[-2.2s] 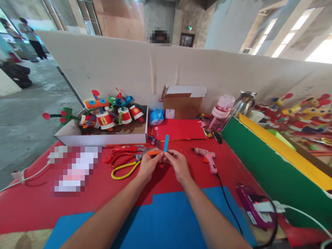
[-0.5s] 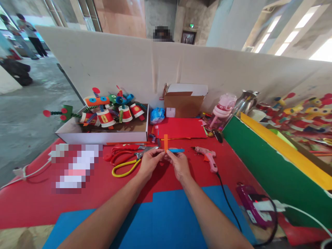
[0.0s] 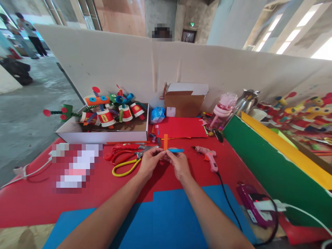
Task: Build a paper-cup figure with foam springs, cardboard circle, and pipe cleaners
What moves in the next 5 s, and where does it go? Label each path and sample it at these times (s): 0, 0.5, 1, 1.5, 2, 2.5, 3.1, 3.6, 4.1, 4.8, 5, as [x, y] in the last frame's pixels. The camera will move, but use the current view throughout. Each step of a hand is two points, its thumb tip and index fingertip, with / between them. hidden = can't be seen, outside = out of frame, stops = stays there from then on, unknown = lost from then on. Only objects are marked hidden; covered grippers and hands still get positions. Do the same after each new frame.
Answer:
right hand: [166, 150]/[166, 152] [165, 151]/[169, 151] [165, 152]/[167, 150] [165, 150]/[165, 150] [166, 149]/[166, 151] [165, 150]/[166, 150] [165, 150]/[167, 151] [170, 147]/[172, 149] [164, 151]/[165, 150] stops

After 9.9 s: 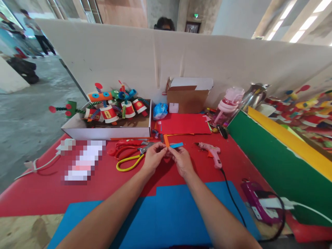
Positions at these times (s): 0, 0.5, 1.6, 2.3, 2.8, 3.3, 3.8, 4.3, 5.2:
left hand: [170, 148]/[166, 148] [169, 146]/[166, 149] [168, 145]/[166, 148] [165, 143]/[163, 146] [170, 147]/[168, 149] stops
right hand: [168, 147]/[169, 146] [168, 147]/[169, 145] [171, 142]/[171, 143] [173, 145]/[174, 144] [168, 147]/[170, 145] [168, 146]/[168, 144] [177, 141]/[178, 143] [166, 148]/[166, 147] [167, 147]/[169, 145]

